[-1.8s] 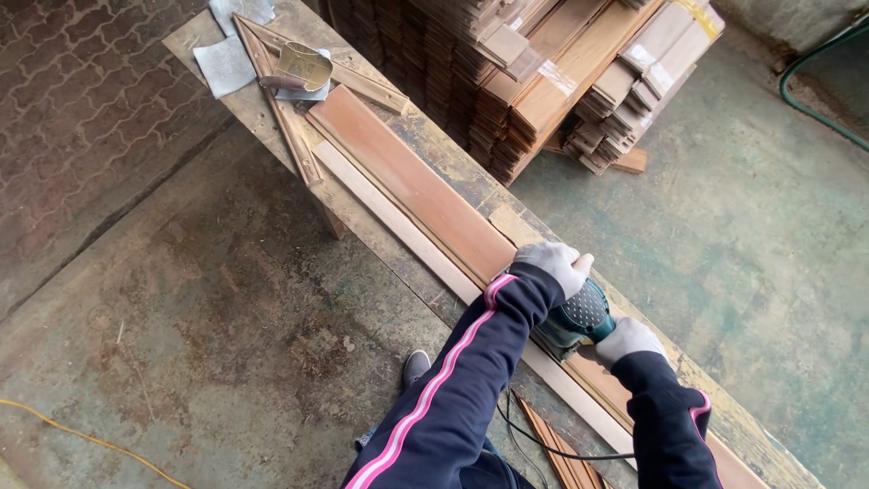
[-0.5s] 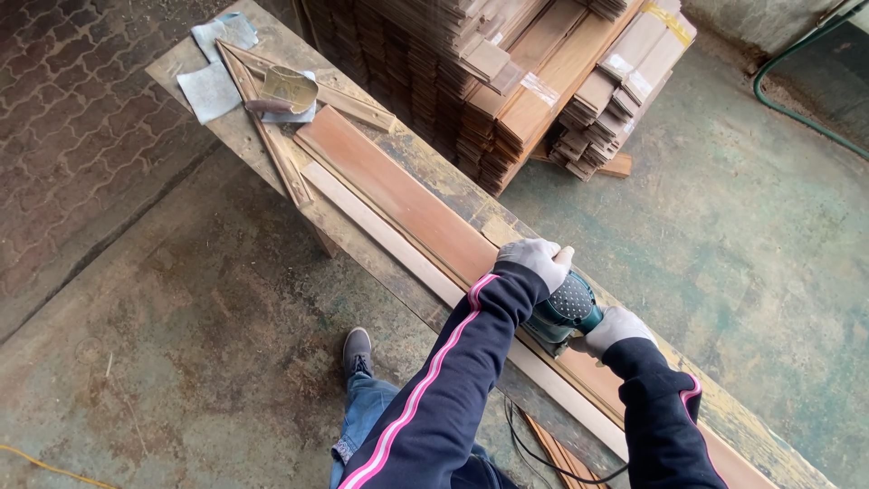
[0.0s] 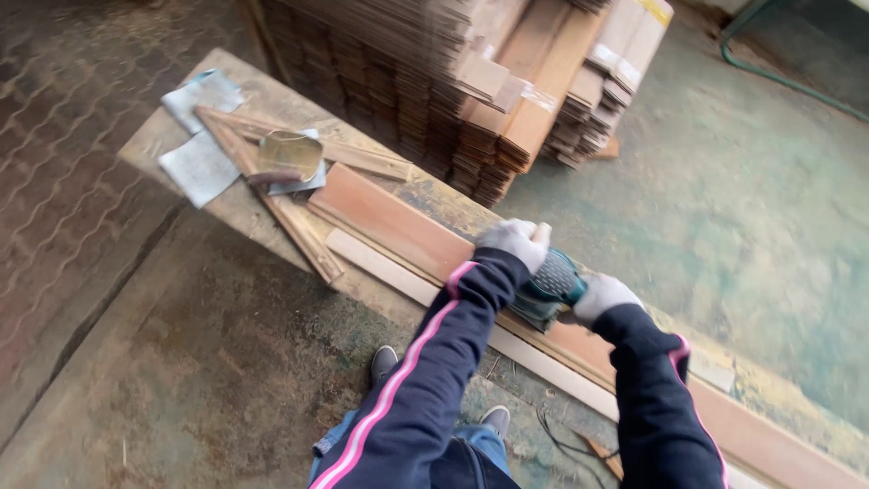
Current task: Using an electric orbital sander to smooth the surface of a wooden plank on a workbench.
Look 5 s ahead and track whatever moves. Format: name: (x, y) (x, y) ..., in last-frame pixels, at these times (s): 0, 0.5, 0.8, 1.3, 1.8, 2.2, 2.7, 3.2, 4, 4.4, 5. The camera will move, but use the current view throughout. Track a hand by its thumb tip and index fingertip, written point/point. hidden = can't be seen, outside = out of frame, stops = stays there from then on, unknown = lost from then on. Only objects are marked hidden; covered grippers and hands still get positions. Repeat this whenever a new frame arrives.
teal electric orbital sander: (547, 284) (465, 253) (492, 271) (599, 331) (598, 326) (586, 314) (540, 295) (486, 262) (397, 196) (368, 177) (410, 204)
wide putty scraper with brown handle: (288, 158) (288, 158) (288, 158) (288, 158) (288, 158) (288, 158) (288, 158) (288, 158) (279, 145) (263, 135) (259, 177)
small pale blue sheet: (303, 177) (303, 177) (303, 177) (303, 177) (303, 177) (303, 177) (303, 177) (303, 177) (304, 160) (281, 148) (271, 181)
left hand: (542, 223)/(533, 239) (460, 201)/(451, 210) (492, 220)/(489, 233) (599, 277)/(581, 285) (601, 272)/(582, 284) (579, 257)/(562, 272) (531, 239)/(521, 254) (474, 205)/(469, 221) (296, 182)/(295, 161) (284, 188)/(282, 148) (408, 151)/(395, 167)
right hand: (560, 317)/(569, 303) (494, 284)/(502, 277) (526, 309)/(527, 301) (632, 377)/(629, 366) (616, 358)/(624, 355) (600, 353)/(607, 339) (558, 337)/(569, 321) (504, 306)/(515, 293) (431, 235)/(447, 229) (404, 220)/(420, 211) (430, 242)/(447, 234)

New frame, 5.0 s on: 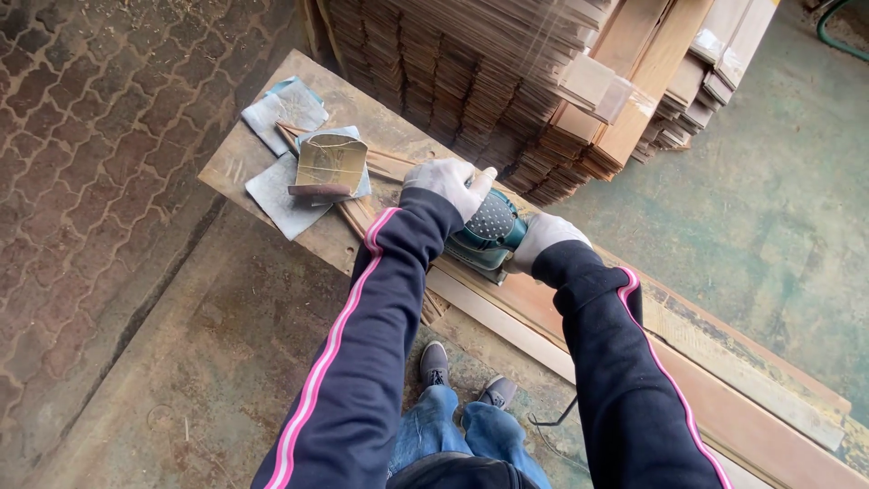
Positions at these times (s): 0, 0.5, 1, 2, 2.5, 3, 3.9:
teal electric orbital sander: (489, 227) (559, 278) (655, 361) (672, 417) (596, 365) (558, 339) (490, 281)
left hand: (492, 172)/(471, 184) (564, 225)/(540, 235) (670, 316)/(639, 315) (690, 376)/(661, 374) (608, 322)/(592, 325) (562, 291)/(547, 297) (494, 232)/(482, 242)
right hand: (510, 269)/(525, 260) (575, 321)/(584, 309) (659, 396)/(675, 382) (680, 449)/(689, 428) (612, 403)/(619, 382) (567, 374)/(579, 358) (519, 316)/(519, 302)

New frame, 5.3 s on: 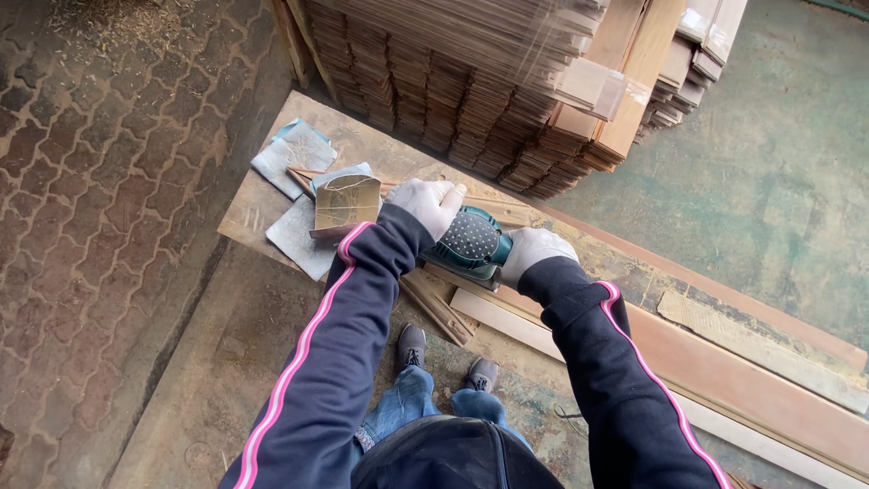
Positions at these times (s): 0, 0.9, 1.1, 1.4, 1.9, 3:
teal electric orbital sander: (467, 242) (468, 240) (449, 239) (481, 244) (575, 291) (443, 228)
left hand: (462, 187)/(455, 197) (462, 185)/(454, 200) (445, 184)/(437, 194) (475, 188)/(467, 205) (557, 230)/(547, 242) (423, 167)/(425, 186)
right hand: (488, 272)/(504, 263) (495, 273)/(504, 265) (474, 269)/(486, 260) (507, 280)/(513, 268) (593, 327)/(607, 309) (472, 263)/(484, 250)

